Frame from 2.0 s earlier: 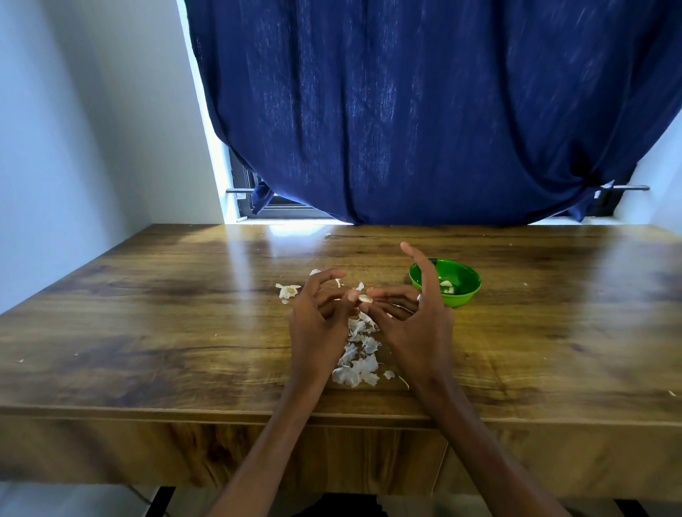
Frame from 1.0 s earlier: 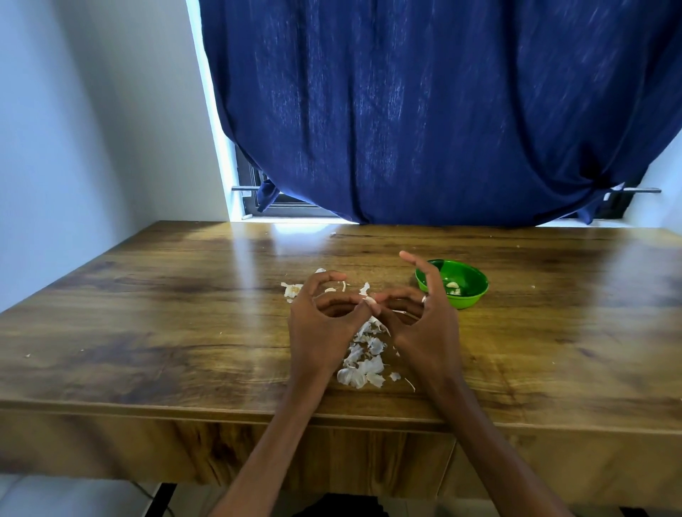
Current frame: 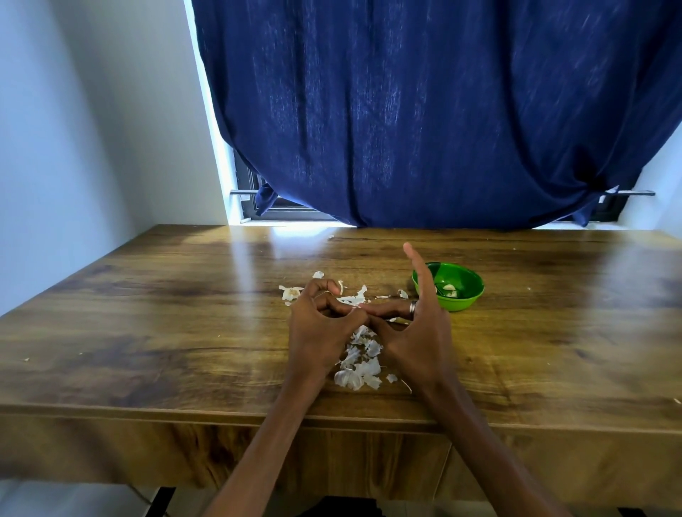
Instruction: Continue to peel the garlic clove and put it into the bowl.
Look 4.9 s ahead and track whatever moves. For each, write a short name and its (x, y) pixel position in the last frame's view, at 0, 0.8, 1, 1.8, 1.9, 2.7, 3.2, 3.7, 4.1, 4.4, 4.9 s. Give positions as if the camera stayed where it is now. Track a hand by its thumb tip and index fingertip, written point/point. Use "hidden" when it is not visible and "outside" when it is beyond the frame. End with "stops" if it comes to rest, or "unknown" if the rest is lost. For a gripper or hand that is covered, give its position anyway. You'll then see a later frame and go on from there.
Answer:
small garlic clove: (360, 308) (362, 308) (363, 308) (373, 304) (372, 304) (374, 305) (373, 305) (372, 307) (381, 300) (377, 295) (371, 297)
left hand: (359, 313)/(342, 294) (366, 314)/(343, 300) (368, 311)/(342, 298) (374, 312)/(347, 293) (371, 311)/(347, 296) (375, 309)/(368, 306) (378, 308)/(369, 308) (369, 308)/(370, 310) (368, 304)/(379, 301) (369, 296)/(366, 284) (364, 294)/(361, 292)
right hand: (356, 320)/(404, 250) (360, 322)/(403, 247) (360, 317)/(410, 247) (372, 311)/(374, 306) (371, 312)/(373, 307) (379, 306)/(377, 304) (375, 310)/(375, 306) (374, 314)/(376, 314) (380, 305)/(384, 309) (381, 302)/(382, 297) (378, 301)/(374, 296)

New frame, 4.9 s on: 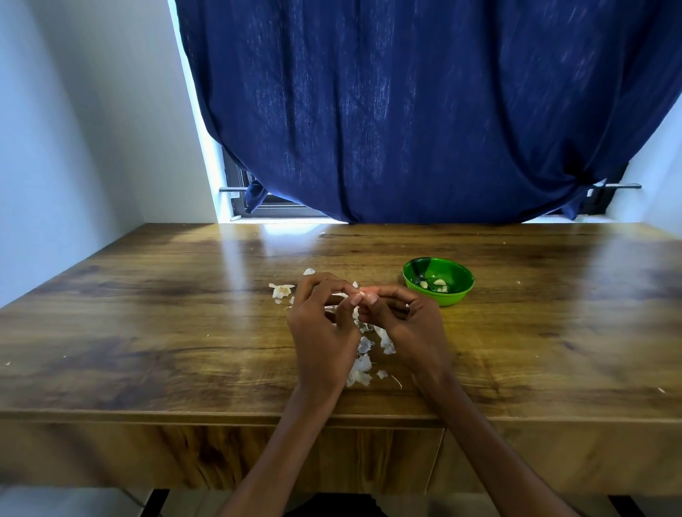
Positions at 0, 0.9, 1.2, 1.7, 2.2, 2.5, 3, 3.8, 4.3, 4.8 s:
left hand: (353, 291)/(350, 289) (367, 293)/(360, 285) (370, 295)/(358, 295) (356, 301)/(363, 301) (346, 306)/(359, 301) (346, 301)/(360, 292) (357, 294)/(347, 287) (350, 296)/(347, 289) (356, 310)/(349, 286) (366, 298)/(349, 277)

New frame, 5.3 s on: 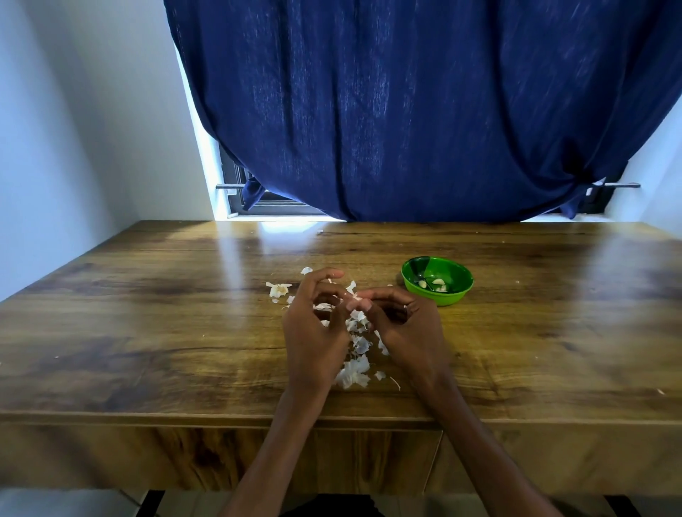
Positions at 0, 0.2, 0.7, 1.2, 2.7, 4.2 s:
left hand: (358, 294)/(342, 274) (356, 304)/(347, 274) (348, 318)/(350, 292) (349, 318)/(353, 291) (337, 297)/(341, 290) (353, 308)/(355, 307)

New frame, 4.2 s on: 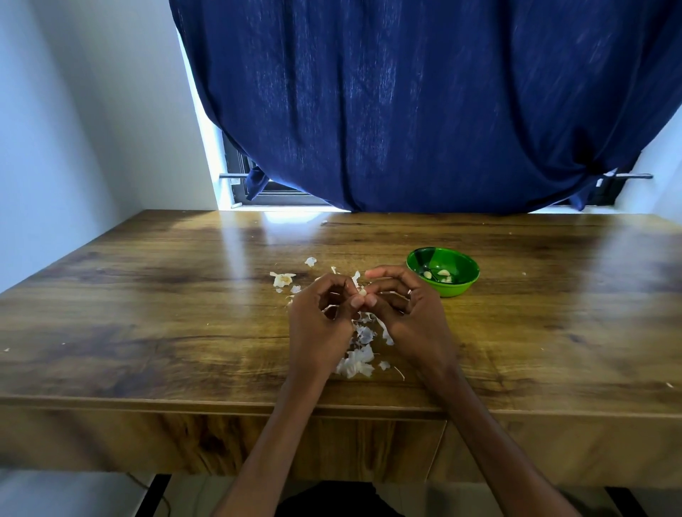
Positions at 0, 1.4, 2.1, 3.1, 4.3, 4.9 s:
small garlic clove: (362, 292) (365, 286) (366, 284) (417, 254) hidden hidden
left hand: (358, 299)/(359, 297) (358, 286)/(356, 285) (360, 281)/(344, 268) (326, 305)/(352, 312) (317, 304)/(343, 299) (368, 280)/(374, 275)
right hand: (364, 299)/(369, 276) (367, 292)/(361, 278) (368, 294)/(364, 278) (421, 258)/(430, 235) (363, 308)/(357, 276) (368, 295)/(366, 260)

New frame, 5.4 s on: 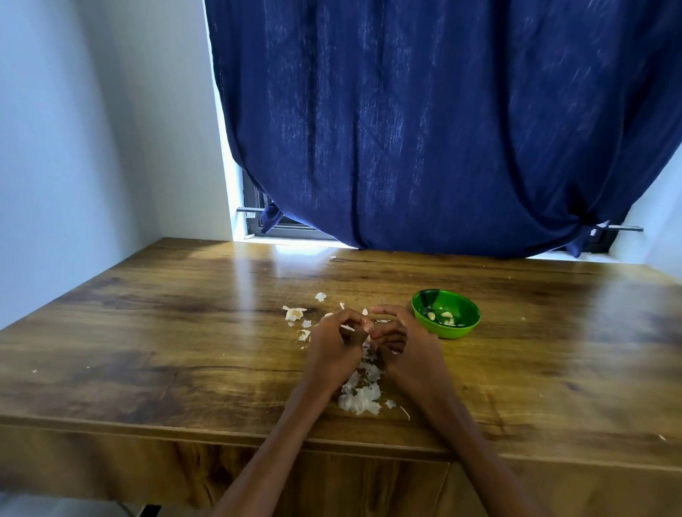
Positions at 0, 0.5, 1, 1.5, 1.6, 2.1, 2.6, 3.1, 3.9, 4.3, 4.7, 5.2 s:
thin garlic clove: (373, 324) (376, 329) (379, 334) (381, 334) (381, 333) (381, 335) (366, 329) (367, 331) (366, 327) (366, 336) (371, 334) (377, 322)
left hand: (363, 326)/(369, 324) (355, 335)/(368, 323) (373, 328)/(375, 317) (375, 337)/(375, 328) (371, 334)/(373, 329) (370, 340)/(380, 330) (357, 332)/(368, 327) (368, 335)/(373, 343) (359, 329)/(367, 331) (359, 326)/(355, 317) (349, 328)/(355, 320) (366, 326)/(373, 318)
right hand: (376, 345)/(374, 309) (376, 341)/(384, 302) (381, 338)/(392, 301) (383, 342)/(384, 327) (382, 341)/(380, 331) (385, 333)/(379, 345) (381, 344)/(361, 330) (381, 346)/(363, 334) (378, 347)/(361, 332) (370, 338)/(360, 330) (371, 338)/(368, 340) (379, 328)/(376, 306)

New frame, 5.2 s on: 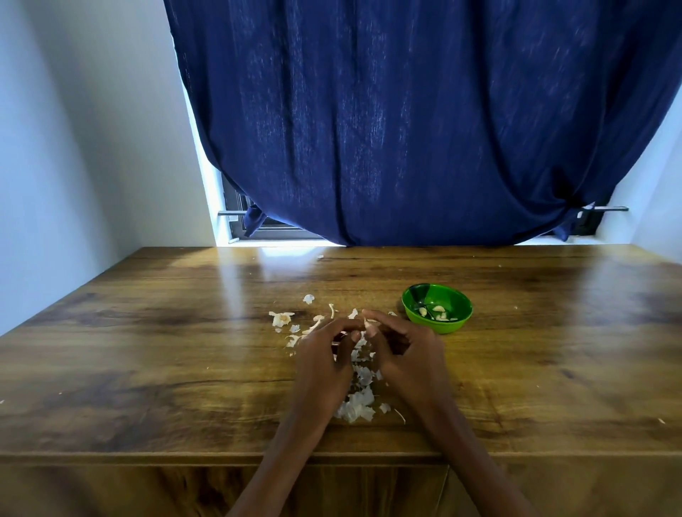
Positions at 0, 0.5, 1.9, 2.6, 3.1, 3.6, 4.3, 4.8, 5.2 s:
thin garlic clove: (367, 324) (362, 329) (369, 334) stops
left hand: (356, 329)/(363, 320) (350, 331)/(358, 322) (358, 344)/(372, 343) (355, 361)/(373, 351) (353, 358)/(368, 351) (357, 337)/(372, 331) (354, 351)/(369, 355) (358, 340)/(370, 344) (366, 337)/(373, 334)
right hand: (369, 330)/(365, 307) (358, 337)/(364, 327) (365, 339)/(364, 316) (366, 339)/(361, 325) (367, 334)/(360, 318) (368, 333)/(372, 301) (367, 337)/(358, 313) (368, 333)/(369, 303) (372, 333)/(378, 309)

